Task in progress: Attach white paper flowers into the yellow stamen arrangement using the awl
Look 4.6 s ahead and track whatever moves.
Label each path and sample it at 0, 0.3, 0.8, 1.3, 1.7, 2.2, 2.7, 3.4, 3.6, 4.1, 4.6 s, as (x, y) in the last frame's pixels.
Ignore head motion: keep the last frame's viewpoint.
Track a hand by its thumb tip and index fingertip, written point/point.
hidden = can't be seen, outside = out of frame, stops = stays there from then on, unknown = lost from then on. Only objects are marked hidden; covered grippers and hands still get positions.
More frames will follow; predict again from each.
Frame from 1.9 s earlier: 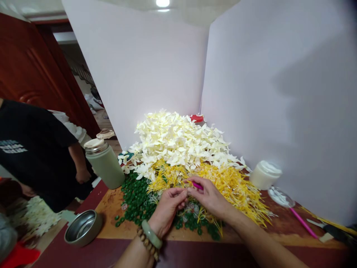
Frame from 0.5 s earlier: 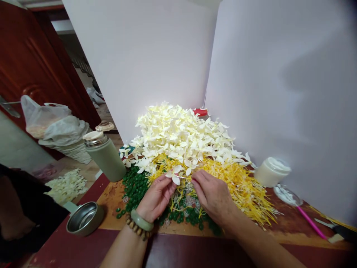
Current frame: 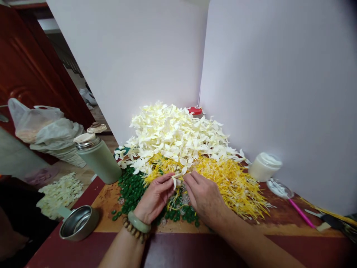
pink awl: hidden hidden hidden hidden (191, 181) (188, 182) (185, 182) (186, 184) (186, 184) (183, 180) (179, 176)
white paper flower: (176, 179) (179, 185) (176, 184) (174, 183) (171, 177) (171, 176) (178, 181) (181, 181) (181, 182) (181, 185) (175, 174)
left hand: (175, 181)/(177, 175) (176, 179)/(180, 180) (181, 182)/(183, 179) (179, 180)/(180, 177) (172, 176)/(172, 174) (173, 177)/(172, 171) (180, 182)/(179, 173) (184, 185)/(185, 177) (183, 185)/(184, 175) (189, 189)/(190, 177) (177, 183)/(179, 172)
right hand: (187, 184)/(183, 183) (184, 186)/(173, 172) (191, 163)/(196, 161) (183, 180)/(185, 177) (190, 183)/(186, 186) (191, 181)/(186, 182) (187, 185)/(186, 193) (186, 186)/(182, 175) (187, 184)/(183, 173) (186, 183)/(183, 170) (197, 175)/(193, 168)

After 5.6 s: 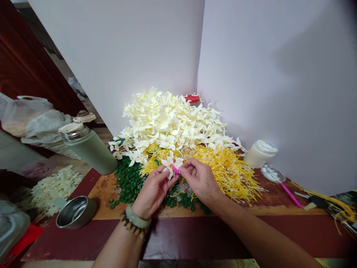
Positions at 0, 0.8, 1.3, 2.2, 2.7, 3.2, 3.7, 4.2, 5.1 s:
pink awl: (176, 170) (174, 167) (183, 171) (230, 140) (252, 133) (246, 135) (198, 163) (193, 163) (181, 168)
white paper flower: (171, 164) (172, 164) (176, 167) (219, 141) (239, 135) (233, 136) (187, 164) (183, 164) (176, 164)
white paper petal piece: hidden hidden hidden hidden hidden (195, 135) (168, 158) (164, 165) hidden
left hand: (172, 170)/(175, 164) (174, 172)/(177, 165) (185, 180)/(186, 174) (190, 178)/(188, 178) unknown
right hand: (180, 169)/(181, 172) (183, 168)/(184, 163) (182, 174)/(179, 177) (226, 140)/(224, 140) (247, 131)/(244, 130) (241, 133)/(237, 132) (195, 162)/(192, 165) (191, 164)/(187, 166) (185, 172)/(182, 174)

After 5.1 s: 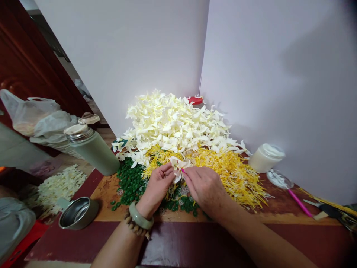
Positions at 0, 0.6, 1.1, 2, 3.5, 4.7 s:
pink awl: (184, 171) (182, 171) (185, 168) (206, 164) (194, 174) hidden
white paper flower: (178, 167) (179, 167) (182, 168) (195, 166) (181, 174) (175, 177)
left hand: (182, 172)/(183, 164) (184, 174)/(187, 171) (186, 181)/(183, 163) (193, 196)/(192, 196) (169, 174)/(168, 167) (168, 170)/(180, 170)
right hand: (188, 176)/(185, 178) (187, 176)/(186, 180) (189, 172)/(187, 176) (202, 164)/(198, 166) (187, 176)/(184, 178) (174, 178)/(182, 193)

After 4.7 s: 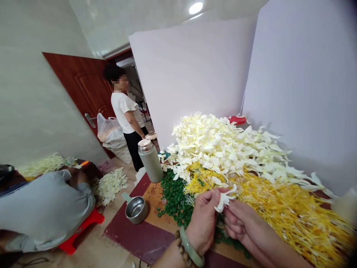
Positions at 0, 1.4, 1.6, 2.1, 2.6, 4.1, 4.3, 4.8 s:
white paper flower: (225, 198) (247, 182) (246, 185) (256, 172) (316, 159) (250, 180) stops
left hand: (219, 189)/(230, 192) (227, 187)/(222, 182) (217, 181)/(214, 177) (216, 182)/(214, 182) (243, 171)/(234, 169) (224, 162)/(223, 161) (226, 163)/(225, 163) (231, 170)/(228, 166)
right hand: (225, 198)/(234, 217) (247, 184)/(245, 190) (245, 187)/(243, 188) (256, 176)/(251, 178) (310, 162)/(299, 166) (256, 185)/(255, 191) (254, 186)/(251, 190) (252, 186)/(251, 193)

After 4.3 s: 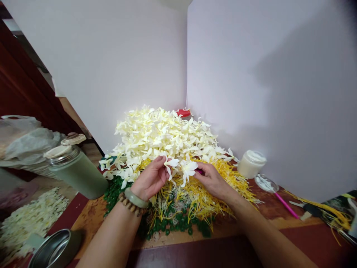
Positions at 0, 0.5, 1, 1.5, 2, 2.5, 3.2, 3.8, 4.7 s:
white paper flower: (188, 168) (186, 169) (187, 166) (187, 165) (186, 166) (188, 168) (203, 153) (237, 137) hidden
left hand: (168, 158)/(167, 157) (173, 163)/(170, 160) (167, 157)/(171, 159) (174, 161)/(176, 159) (180, 163)/(184, 162) (186, 166)/(188, 163) (177, 168)/(174, 163) (178, 166)/(176, 164) (174, 188)/(175, 182)
right hand: (192, 172)/(189, 178) (190, 174)/(189, 180) (194, 170)/(196, 178) (194, 170)/(195, 178) (192, 173)/(193, 181) (190, 171)/(187, 178) (202, 158)/(206, 164) (232, 141)/(228, 146) (203, 143)/(203, 142)

